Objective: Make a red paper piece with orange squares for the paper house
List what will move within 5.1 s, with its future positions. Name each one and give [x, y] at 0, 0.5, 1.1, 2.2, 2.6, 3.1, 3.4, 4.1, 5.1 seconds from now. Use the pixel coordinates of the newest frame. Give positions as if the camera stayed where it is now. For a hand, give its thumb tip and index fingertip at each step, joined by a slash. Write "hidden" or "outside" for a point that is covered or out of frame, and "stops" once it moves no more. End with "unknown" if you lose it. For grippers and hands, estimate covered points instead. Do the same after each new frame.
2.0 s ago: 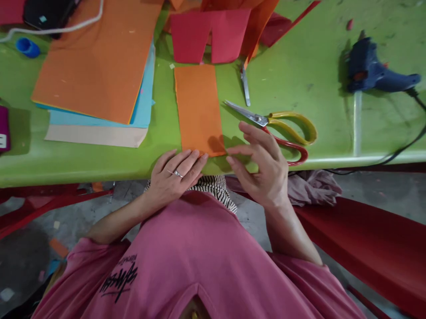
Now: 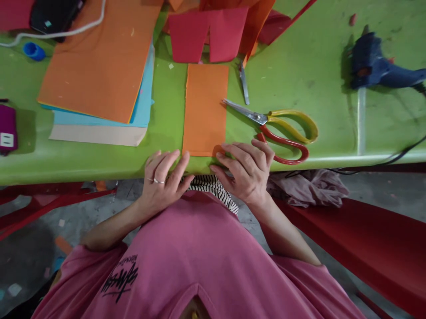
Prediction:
small orange paper rectangle: [206, 110] [208, 108] [208, 109] [190, 107] [190, 107] [190, 106] [192, 106] [193, 105] [196, 108]
left hand: [193, 177]/[190, 153] [201, 176]/[201, 153] [199, 175]/[202, 154] [199, 173]/[202, 152] [198, 174]/[201, 152] [201, 173]/[203, 152] [191, 175]/[178, 142] [212, 184]/[207, 149] [202, 180]/[200, 149]
right hand: [213, 164]/[214, 156] [210, 168]/[214, 150] [217, 175]/[224, 155] [216, 141]/[220, 142] [219, 141]/[219, 137] [205, 167]/[203, 148] [203, 167]/[207, 145] [218, 165]/[220, 145] [209, 165]/[209, 145]

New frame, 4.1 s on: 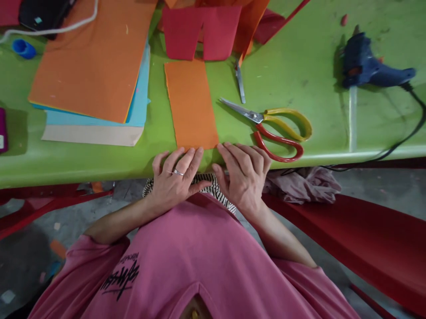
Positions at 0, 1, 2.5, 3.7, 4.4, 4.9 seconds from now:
small orange paper rectangle: [191, 105] [194, 108] [197, 129] [137, 143] [126, 132] [127, 144]
scissors with red and yellow handles: [264, 120] [264, 120] [363, 112] [337, 83] [258, 159] [255, 156]
left hand: [210, 183]/[205, 149] [200, 179]/[198, 149] [190, 135]/[192, 130] [180, 58]/[161, 96] [140, 24]/[124, 80] [151, 31]/[126, 85]
right hand: [216, 165]/[218, 145] [207, 165]/[207, 145] [278, 144]/[291, 130] [205, 128]/[235, 124] [269, 202]/[236, 171] [260, 199]/[229, 167]

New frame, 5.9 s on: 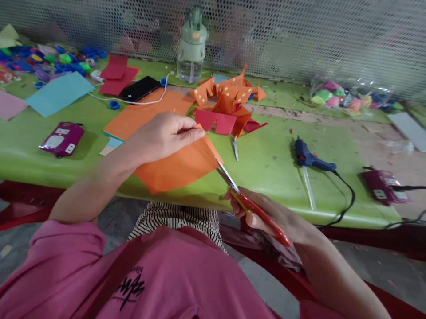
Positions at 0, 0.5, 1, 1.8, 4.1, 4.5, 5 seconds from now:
small orange paper rectangle: [178, 165] [171, 175] [177, 168] [175, 171] hidden [181, 174] [182, 176]
right hand: [246, 219]/[232, 207] [247, 216]/[228, 204] [248, 215]/[229, 204] [245, 214]/[228, 202] [243, 216]/[240, 211] [242, 214]/[239, 209] [241, 214]/[239, 213]

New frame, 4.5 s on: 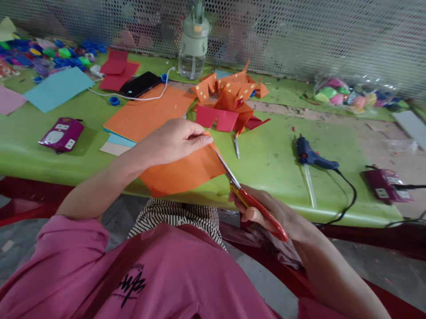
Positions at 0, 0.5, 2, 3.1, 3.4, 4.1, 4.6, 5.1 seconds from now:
small orange paper rectangle: [182, 170] [183, 173] [187, 175] [194, 177] [194, 180] [193, 185] [186, 167] [176, 153]
scissors with red and yellow handles: [240, 190] [241, 190] [241, 188] [239, 186] [240, 186] [239, 188] [229, 174] [234, 150]
left hand: [210, 140]/[198, 150] [211, 141]/[196, 152] [205, 145]/[196, 155] [211, 145]/[201, 156] [208, 149]/[208, 157] [209, 153]/[200, 161] [204, 138]/[200, 145] [181, 108]/[183, 105]
right hand: [244, 211]/[240, 207] [243, 211]/[240, 210] [238, 207]/[240, 209] [240, 207]/[240, 204] [243, 205]/[239, 205] [240, 206]/[240, 207] [223, 174]/[239, 187] [224, 154]/[226, 144]

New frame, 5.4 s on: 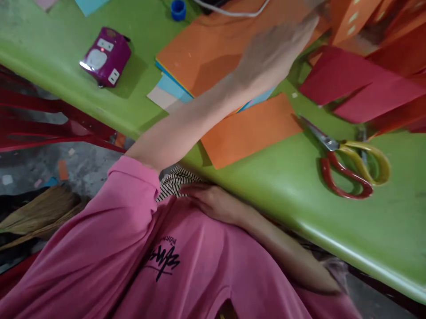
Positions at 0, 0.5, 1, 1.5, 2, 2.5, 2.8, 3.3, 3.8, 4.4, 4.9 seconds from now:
small orange paper rectangle: [250, 129] [250, 129] [250, 129] [250, 129] [348, 110] [337, 148] [301, 160] [306, 142] [302, 137] [306, 133] [299, 132]
left hand: [292, 41]/[296, 41] [277, 106]/[277, 88] [273, 107]/[273, 108] [284, 110]/[289, 110] [278, 171]/[283, 173] [257, 182]/[263, 184] [265, 183]/[266, 183] [262, 179]/[259, 174] [265, 175]/[262, 169] [267, 162]/[262, 164] [260, 161]/[252, 161]
right hand: [189, 204]/[177, 206] [370, 172]/[372, 153] [301, 145]/[301, 129] [324, 156]/[337, 137] [331, 191]/[316, 182] [284, 200]/[279, 197] [281, 205]/[273, 202] [288, 191]/[279, 186] [287, 185]/[279, 183] [315, 187]/[304, 182] [290, 176]/[287, 180]

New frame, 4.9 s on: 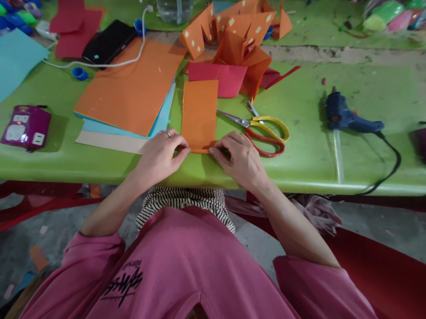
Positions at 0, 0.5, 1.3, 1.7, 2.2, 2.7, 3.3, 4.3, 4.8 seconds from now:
small orange paper rectangle: [200, 116] [201, 117] [201, 117] [200, 117] [199, 116] [200, 119] [195, 134] [177, 128] [181, 135]
scissors with red and yellow handles: [251, 125] [251, 125] [251, 125] [251, 125] [251, 125] [251, 125] [251, 125] [246, 150] [239, 156]
left hand: [186, 147]/[183, 150] [184, 148]/[180, 150] [190, 160]/[200, 153] [176, 162]/[197, 153] [160, 163]/[182, 152] [180, 157]/[183, 149] [213, 116]/[203, 117] [178, 96]/[182, 92] [188, 106]/[189, 103]
right hand: [210, 148]/[214, 152] [211, 149]/[216, 152] [220, 154]/[208, 148] [217, 163]/[206, 152] [222, 163]/[210, 151] [211, 154]/[212, 147] [242, 127]/[238, 127] [262, 159]/[228, 173] unknown

